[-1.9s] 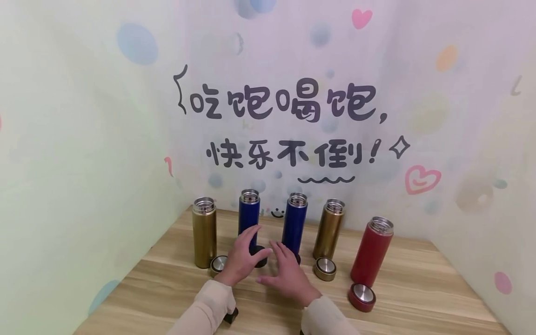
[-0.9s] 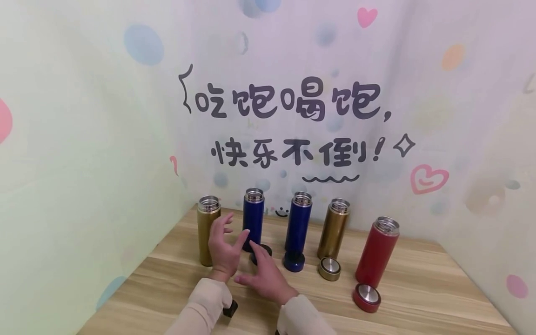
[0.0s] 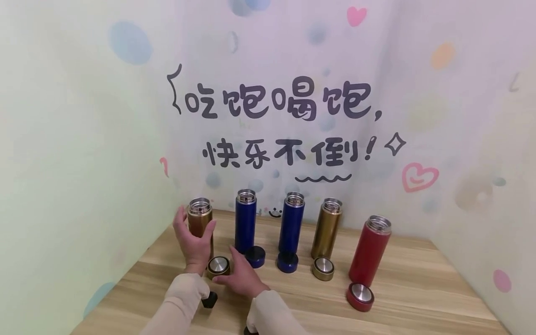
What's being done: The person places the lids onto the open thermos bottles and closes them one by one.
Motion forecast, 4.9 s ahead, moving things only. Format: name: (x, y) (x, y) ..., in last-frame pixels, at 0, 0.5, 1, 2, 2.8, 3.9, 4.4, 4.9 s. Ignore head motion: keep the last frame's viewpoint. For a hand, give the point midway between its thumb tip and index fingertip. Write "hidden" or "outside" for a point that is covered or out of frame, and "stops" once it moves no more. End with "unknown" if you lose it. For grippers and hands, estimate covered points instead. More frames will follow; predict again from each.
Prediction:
gold thermos bottle: (200, 230) (200, 230) (202, 230) (211, 233) (220, 236) (243, 242) (253, 244) (262, 246)
gold lid with steel top: (219, 267) (218, 266) (218, 266) (230, 267) (248, 265) (278, 262) (286, 259) (290, 248)
left hand: (199, 213) (202, 216) (201, 218) (210, 220) (219, 223) (243, 229) (253, 231) (262, 232)
right hand: (221, 261) (218, 264) (218, 266) (229, 263) (247, 261) (277, 260) (285, 257) (291, 247)

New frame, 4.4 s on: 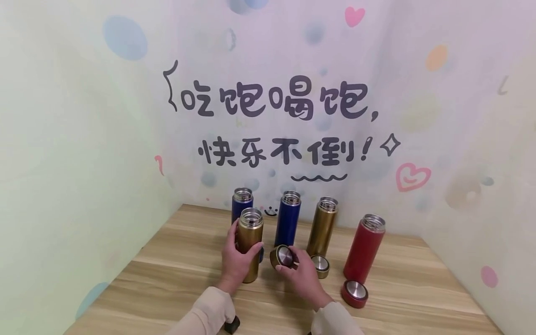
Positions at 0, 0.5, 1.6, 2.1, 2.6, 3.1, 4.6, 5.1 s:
gold thermos bottle: (250, 243) (259, 244) (266, 243) stops
gold lid with steel top: (282, 258) (287, 247) (292, 226) (290, 223) (287, 219) (284, 212) (272, 214) (272, 214)
left hand: (250, 230) (258, 231) (266, 230) stops
right hand: (281, 256) (287, 246) (293, 227) (292, 222) (288, 218) (285, 211) (271, 209) (273, 209)

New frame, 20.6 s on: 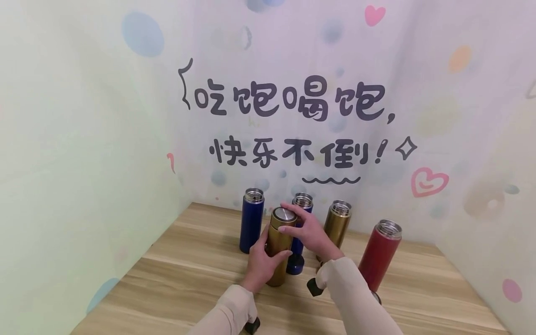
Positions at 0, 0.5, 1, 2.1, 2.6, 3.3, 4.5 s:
gold thermos bottle: (280, 247) (279, 247) (278, 247) (278, 247) (279, 248) (260, 248) (222, 235)
gold lid with steel top: (284, 218) (283, 217) (283, 217) (284, 218) (284, 220) (262, 218) (223, 206)
left hand: (280, 234) (280, 234) (281, 234) (280, 236) (280, 237) (261, 235) (223, 223)
right hand: (279, 215) (278, 216) (278, 215) (284, 218) (288, 221) (284, 230) (262, 244)

